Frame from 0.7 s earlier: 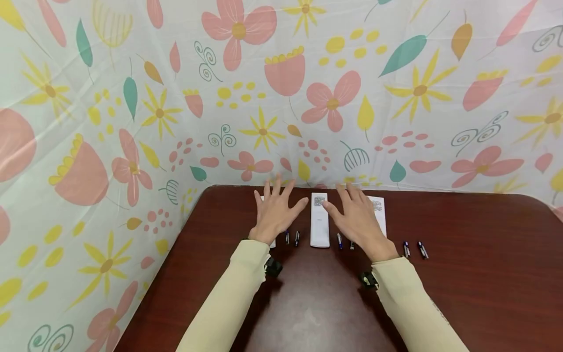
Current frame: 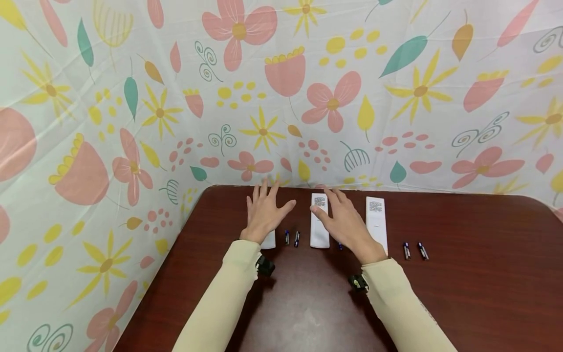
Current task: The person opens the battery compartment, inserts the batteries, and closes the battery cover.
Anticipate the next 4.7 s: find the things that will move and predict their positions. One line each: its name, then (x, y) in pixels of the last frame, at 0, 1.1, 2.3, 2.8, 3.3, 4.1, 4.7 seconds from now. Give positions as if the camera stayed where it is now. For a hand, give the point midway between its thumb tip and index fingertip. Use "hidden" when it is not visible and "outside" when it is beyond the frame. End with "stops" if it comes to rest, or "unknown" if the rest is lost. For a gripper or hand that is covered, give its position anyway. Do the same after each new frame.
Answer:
left hand: (296, 190) (281, 194) (276, 205) (276, 204) (278, 209) (273, 198) (272, 192)
right hand: (327, 196) (312, 203) (299, 203) (295, 204) stops

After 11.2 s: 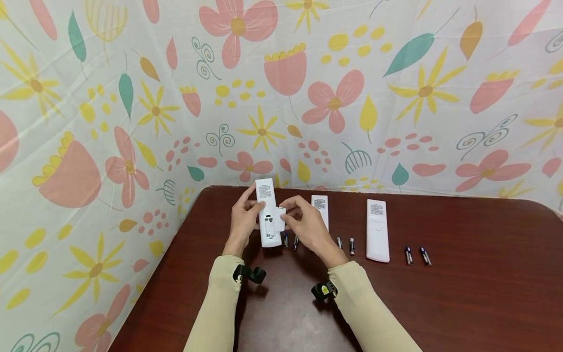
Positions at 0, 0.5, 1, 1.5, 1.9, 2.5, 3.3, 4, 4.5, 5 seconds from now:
white battery cover: (279, 219) (283, 213) (287, 210) (291, 214) stops
right hand: (290, 212) (294, 206) (297, 203) (302, 208) (302, 212) (303, 214) (302, 216) (302, 214) (297, 220) (293, 233)

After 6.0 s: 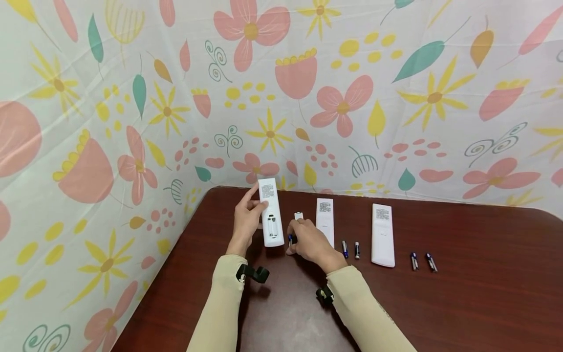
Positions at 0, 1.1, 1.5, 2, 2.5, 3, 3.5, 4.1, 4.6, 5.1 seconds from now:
blue and silver battery: (290, 242) (293, 231) (293, 224) (290, 218) (282, 221) (276, 228) stops
right hand: (297, 244) (298, 228) (297, 221) (298, 213) (291, 217) (285, 222) stops

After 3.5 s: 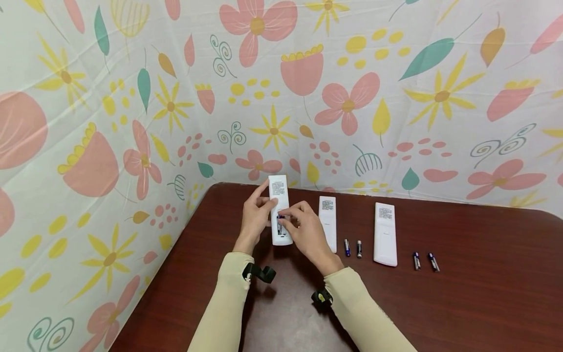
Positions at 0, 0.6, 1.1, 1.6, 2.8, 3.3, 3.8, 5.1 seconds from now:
right hand: (288, 218) (287, 219) (285, 220) (286, 220) (288, 218) (304, 215) (315, 231) (316, 243)

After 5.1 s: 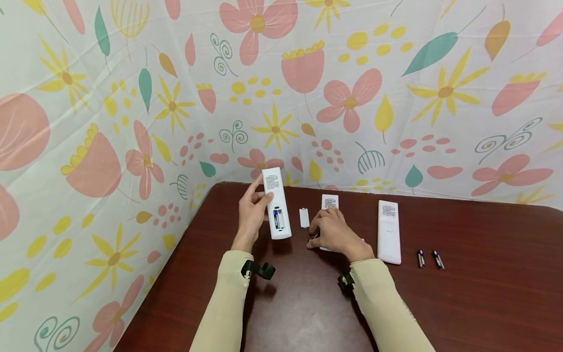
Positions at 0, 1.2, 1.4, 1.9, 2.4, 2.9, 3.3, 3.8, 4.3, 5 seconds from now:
white remote control: (276, 203) (278, 204) (278, 204) (266, 202) (259, 201) (252, 201) (250, 202) (257, 203) (269, 205) (285, 207)
blue and silver battery: (276, 218) (278, 218) (278, 218) (266, 217) (260, 216) (251, 215) (251, 216) (257, 217) (268, 220) (283, 224)
blue and silver battery: (312, 239) (306, 224) (285, 228) (285, 228) (285, 228) (277, 224) (277, 224) (286, 221) (309, 214) (302, 220)
left hand: (276, 183) (276, 183) (276, 183) (265, 183) (258, 182) (251, 183) (250, 184) (257, 184) (267, 186) (283, 188)
right hand: (319, 241) (315, 228) (316, 227) (303, 224) (290, 221) (286, 223) (287, 227) (293, 224) (314, 218) (307, 217)

